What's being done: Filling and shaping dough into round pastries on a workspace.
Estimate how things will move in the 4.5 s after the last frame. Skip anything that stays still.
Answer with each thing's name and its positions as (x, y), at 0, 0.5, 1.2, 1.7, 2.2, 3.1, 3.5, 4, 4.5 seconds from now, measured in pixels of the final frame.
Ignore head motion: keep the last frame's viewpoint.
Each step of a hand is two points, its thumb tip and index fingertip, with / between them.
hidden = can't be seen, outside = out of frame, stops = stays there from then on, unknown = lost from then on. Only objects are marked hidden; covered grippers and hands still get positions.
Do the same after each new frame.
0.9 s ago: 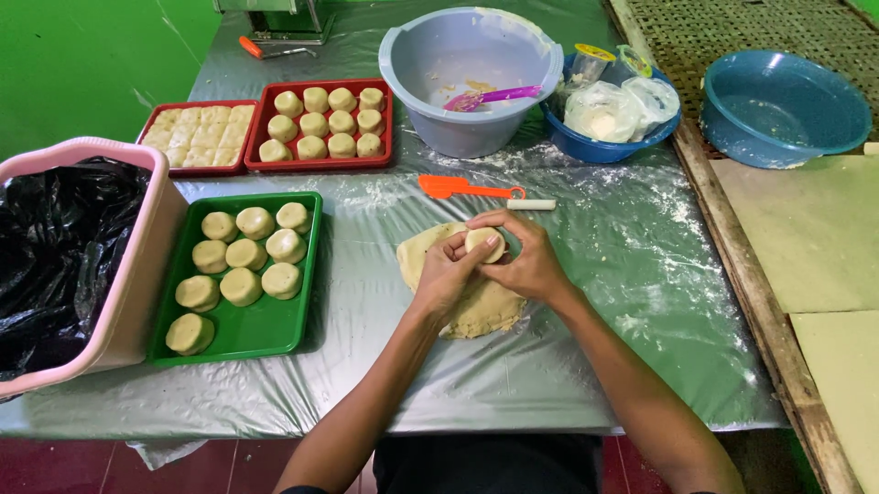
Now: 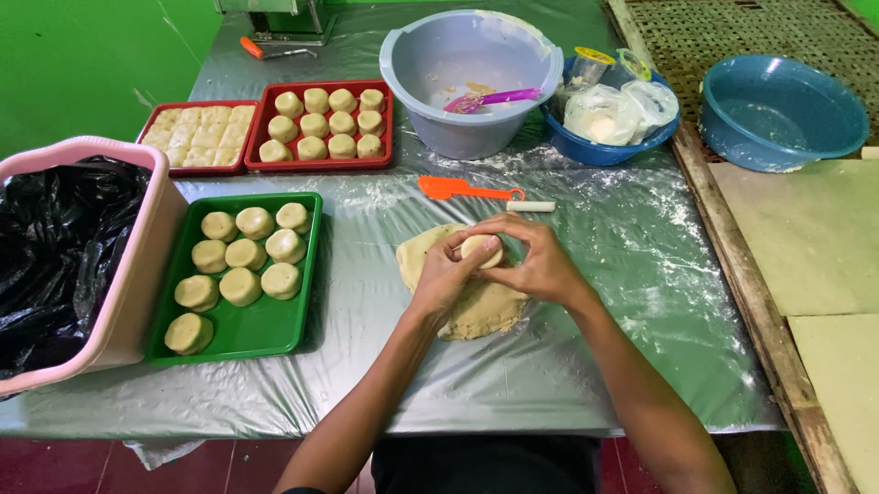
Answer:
round dough pastry: (481, 250) (486, 251) (484, 249) (483, 258) (488, 253) (477, 249) (473, 251) (356, 230) (229, 316)
left hand: (494, 241)/(489, 237) (496, 255)/(490, 243) (495, 255)/(490, 243) (493, 262)/(491, 254) (489, 256)/(486, 249) (482, 240)/(470, 225) (480, 250)/(462, 229) (361, 285)/(392, 261) (412, 337)/(418, 321)
right hand: (473, 274)/(468, 235) (473, 275)/(473, 236) (471, 273)/(470, 227) (475, 289)/(468, 246) (469, 275)/(464, 234) (465, 279)/(459, 230) (462, 278)/(454, 229) (370, 257)/(331, 218) (245, 321)/(217, 311)

